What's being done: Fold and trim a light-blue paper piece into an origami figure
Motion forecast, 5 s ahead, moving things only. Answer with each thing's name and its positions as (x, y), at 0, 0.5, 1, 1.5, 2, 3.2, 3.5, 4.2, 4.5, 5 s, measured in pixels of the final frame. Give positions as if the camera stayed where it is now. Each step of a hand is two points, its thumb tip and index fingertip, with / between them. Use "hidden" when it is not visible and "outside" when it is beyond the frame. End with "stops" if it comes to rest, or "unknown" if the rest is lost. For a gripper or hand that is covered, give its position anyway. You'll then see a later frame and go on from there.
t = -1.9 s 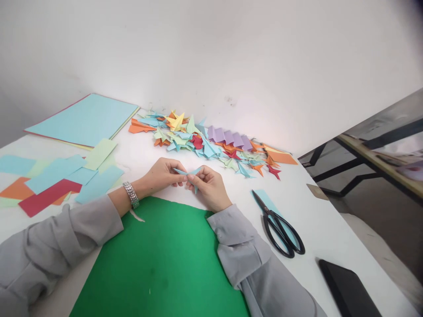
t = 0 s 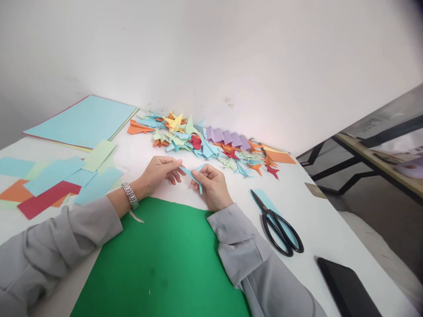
left hand: (187, 163)/(185, 170) (187, 171)/(184, 169) (187, 172)/(189, 160) (186, 173)/(187, 167) (188, 179)/(188, 172) (189, 173)/(185, 177) (190, 174)/(184, 178) (189, 178)/(187, 173) (190, 176)/(187, 176) (190, 175)/(188, 171)
right hand: (191, 170)/(199, 177) (198, 164)/(193, 173) (191, 172)/(193, 169) (195, 168)/(195, 169) (194, 170)/(193, 169) (193, 173)/(191, 174) (192, 174)/(189, 175) (188, 177)/(191, 177) (189, 175)/(193, 174) (189, 175)/(192, 172)

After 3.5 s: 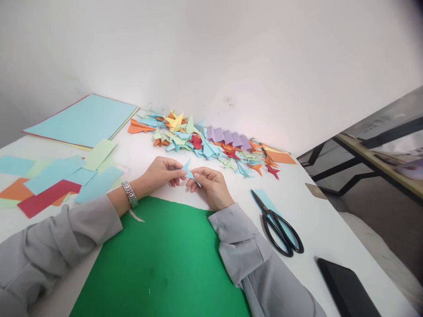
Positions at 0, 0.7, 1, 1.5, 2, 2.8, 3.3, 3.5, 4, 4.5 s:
left hand: (190, 173)/(185, 177) (189, 177)/(187, 172) (190, 176)/(188, 176) (191, 175)/(188, 171) (190, 174)/(187, 169) (191, 173)/(192, 169) (191, 169)/(193, 166) (190, 170)/(191, 167) (192, 171)/(193, 167) (191, 174)/(195, 168)
right hand: (192, 173)/(190, 175) (188, 176)/(191, 177) (190, 174)/(193, 174) (189, 174)/(192, 172) (191, 174)/(195, 170) (195, 173)/(197, 168) (195, 171)/(198, 165) (192, 171)/(196, 166) stops

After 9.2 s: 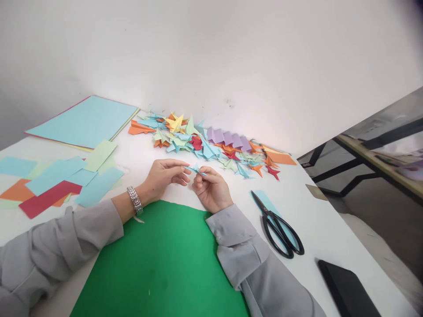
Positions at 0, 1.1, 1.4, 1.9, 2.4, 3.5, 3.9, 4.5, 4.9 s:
light-blue origami paper figure: (197, 171) (197, 170) (196, 170) (197, 169) (192, 170) (189, 172) stops
left hand: (188, 169)/(189, 166) (186, 167)/(187, 164) (186, 168)/(187, 166) (181, 164)/(183, 161) (192, 171)/(191, 157) (194, 177)/(181, 168) stops
right hand: (199, 174)/(202, 170) (200, 174)/(202, 170) (199, 174)/(201, 171) (200, 174)/(201, 171) (193, 179)/(192, 178) (189, 176)/(192, 173) (189, 175)/(194, 175) (189, 175)/(192, 177) (190, 174)/(191, 177)

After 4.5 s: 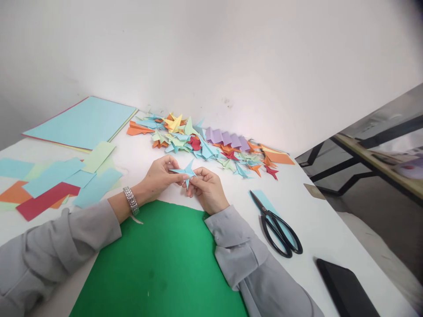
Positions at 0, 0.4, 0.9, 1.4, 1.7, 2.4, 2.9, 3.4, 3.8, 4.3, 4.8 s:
left hand: (192, 176)/(177, 168) (192, 175)/(177, 168) (190, 174)/(176, 168) (189, 176)/(177, 169) (189, 177)/(179, 167) (193, 172)/(187, 180) (190, 171)/(187, 181) (189, 173)/(184, 183) (188, 172)/(184, 181) (192, 169)/(186, 174) (193, 169)/(185, 181)

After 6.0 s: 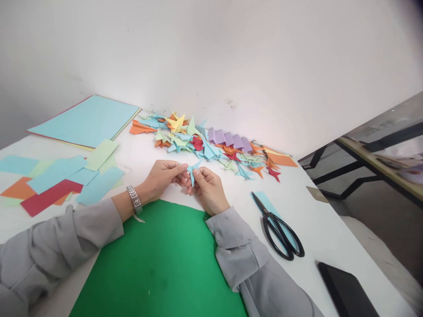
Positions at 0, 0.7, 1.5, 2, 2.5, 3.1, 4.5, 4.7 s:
left hand: (191, 165)/(189, 176) (189, 163)/(188, 175) (187, 162)/(183, 168) (184, 161)/(184, 170) (189, 160)/(185, 171) (194, 170)/(189, 178) (190, 174)/(189, 176) (191, 172)/(189, 175)
right hand: (193, 169)/(192, 178) (195, 168)/(194, 178) (194, 168)/(193, 177) (194, 168)/(195, 177) (193, 169)/(194, 178) (192, 171)/(193, 180) (199, 170)/(203, 179) (199, 171)/(202, 179)

